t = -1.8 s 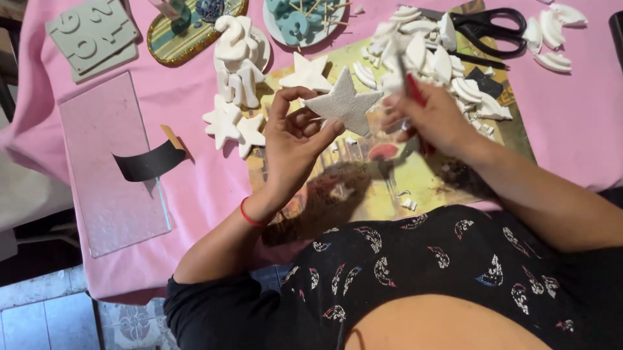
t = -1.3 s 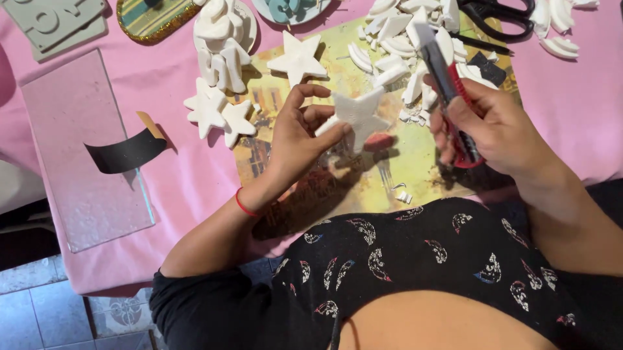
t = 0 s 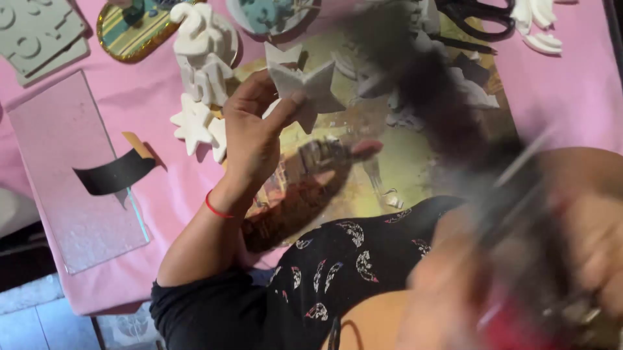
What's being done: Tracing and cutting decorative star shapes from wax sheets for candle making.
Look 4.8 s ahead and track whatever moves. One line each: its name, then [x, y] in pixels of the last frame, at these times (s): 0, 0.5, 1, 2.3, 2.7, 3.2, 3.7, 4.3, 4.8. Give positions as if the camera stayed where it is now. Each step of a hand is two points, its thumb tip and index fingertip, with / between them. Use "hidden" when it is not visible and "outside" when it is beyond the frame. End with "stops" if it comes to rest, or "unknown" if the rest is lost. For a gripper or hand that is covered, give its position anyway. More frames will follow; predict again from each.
white wax star: [305, 91] [325, 111] [332, 130] [339, 140] [344, 144] [349, 152] [352, 157] [322, 125] [334, 134]
red utility knife: [482, 185] [391, 132] [399, 150] [391, 154] [393, 151] [394, 149] [398, 149] [442, 118] [404, 129]
left hand: [298, 99]/[290, 73] [328, 130]/[321, 93] [337, 150]/[340, 114] [343, 161]/[348, 123] [346, 166]/[352, 125] [349, 176]/[358, 129] [352, 181]/[362, 138] [335, 155]/[318, 117] [337, 156]/[329, 130]
right hand: [607, 239]/[596, 291] [405, 151]/[381, 142] [409, 163]/[391, 146] [393, 164]/[387, 149] [393, 165]/[388, 150] [390, 166]/[383, 149] [394, 166]/[382, 146] [439, 138]/[432, 114] [400, 134]/[391, 129]

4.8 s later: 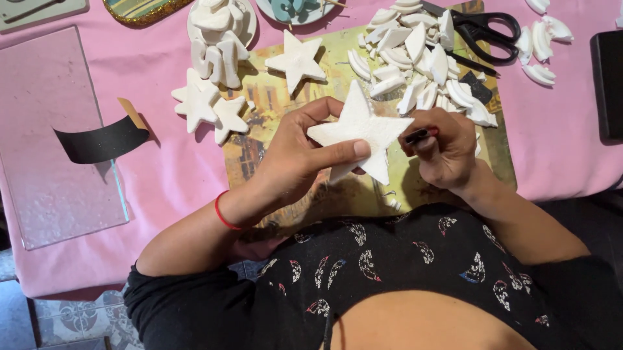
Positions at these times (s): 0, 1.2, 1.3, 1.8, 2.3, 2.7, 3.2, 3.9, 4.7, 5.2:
white wax star: [360, 132] [365, 141] [365, 140] [365, 141] [365, 139] [364, 138] [342, 106] [363, 97] [342, 96] [330, 115]
red utility knife: [421, 136] [412, 138] [410, 138] [407, 142] [403, 143] [403, 146] [443, 114] [431, 127] [435, 121] [412, 129]
left hand: [361, 155]/[354, 128] [358, 157]/[369, 127] [360, 157]/[370, 130] [361, 156]/[370, 128] [360, 156]/[368, 128] [359, 157]/[367, 127] [354, 131]/[334, 93] [352, 117]/[341, 79] [345, 119]/[335, 98] [335, 127]/[310, 102]
right hand: [418, 140]/[405, 135] [408, 144]/[396, 139] [405, 145]/[394, 142] [403, 148]/[398, 152] [394, 149]/[389, 151] [396, 154]/[387, 156] [408, 122]/[415, 106] [396, 128]/[401, 121] [426, 149]/[435, 99] [419, 155]/[418, 113]

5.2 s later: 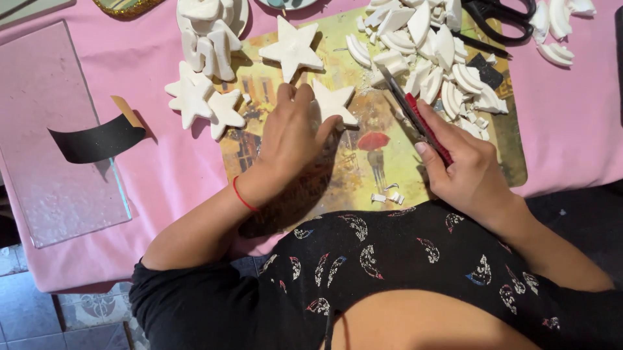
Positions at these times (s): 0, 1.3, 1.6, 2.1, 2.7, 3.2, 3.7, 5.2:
white wax star: [330, 105] [329, 105] [329, 106] [338, 117] [343, 122] [343, 122] [338, 123] [343, 128]
red utility knife: [417, 119] [386, 125] [403, 120] [401, 123] [391, 134] [384, 130] [404, 126] [389, 136]
left hand: [336, 118]/[309, 92] [349, 128]/[349, 101] [348, 130]/[346, 111] [353, 136]/[340, 102] [353, 144]/[354, 113] [350, 141]/[355, 112] [355, 139]/[345, 110] [358, 149]/[353, 115]
right hand: [425, 147]/[423, 101] [400, 143]/[387, 114] [416, 142]/[404, 107] [413, 142]/[402, 109] [406, 151]/[391, 118] [400, 151]/[386, 122] [420, 152]/[406, 118] [408, 156]/[391, 124]

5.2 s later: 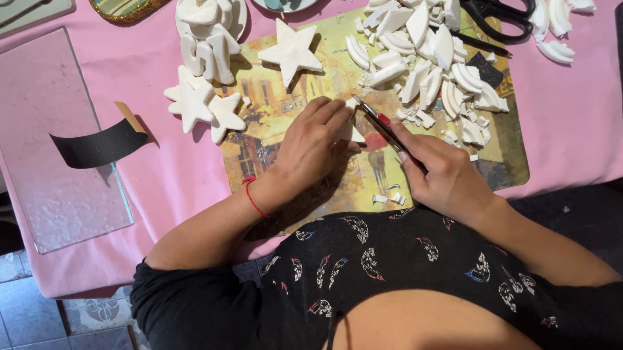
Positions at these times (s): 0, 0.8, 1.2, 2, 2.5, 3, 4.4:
red utility knife: [387, 131] [399, 122] [398, 123] [393, 130] [393, 130] [396, 129] [410, 120]
left hand: [357, 145]/[351, 111] [355, 138]/[339, 105] [347, 140]/[340, 119] [365, 140]/[358, 111] [365, 140]/[358, 111] [365, 139]/[358, 111] [366, 150]/[356, 116]
right hand: [407, 151]/[389, 120] [417, 146]/[404, 111] [416, 146]/[402, 114] [411, 150]/[395, 119] [411, 150]/[395, 122] [414, 150]/[398, 120] [425, 147]/[415, 115]

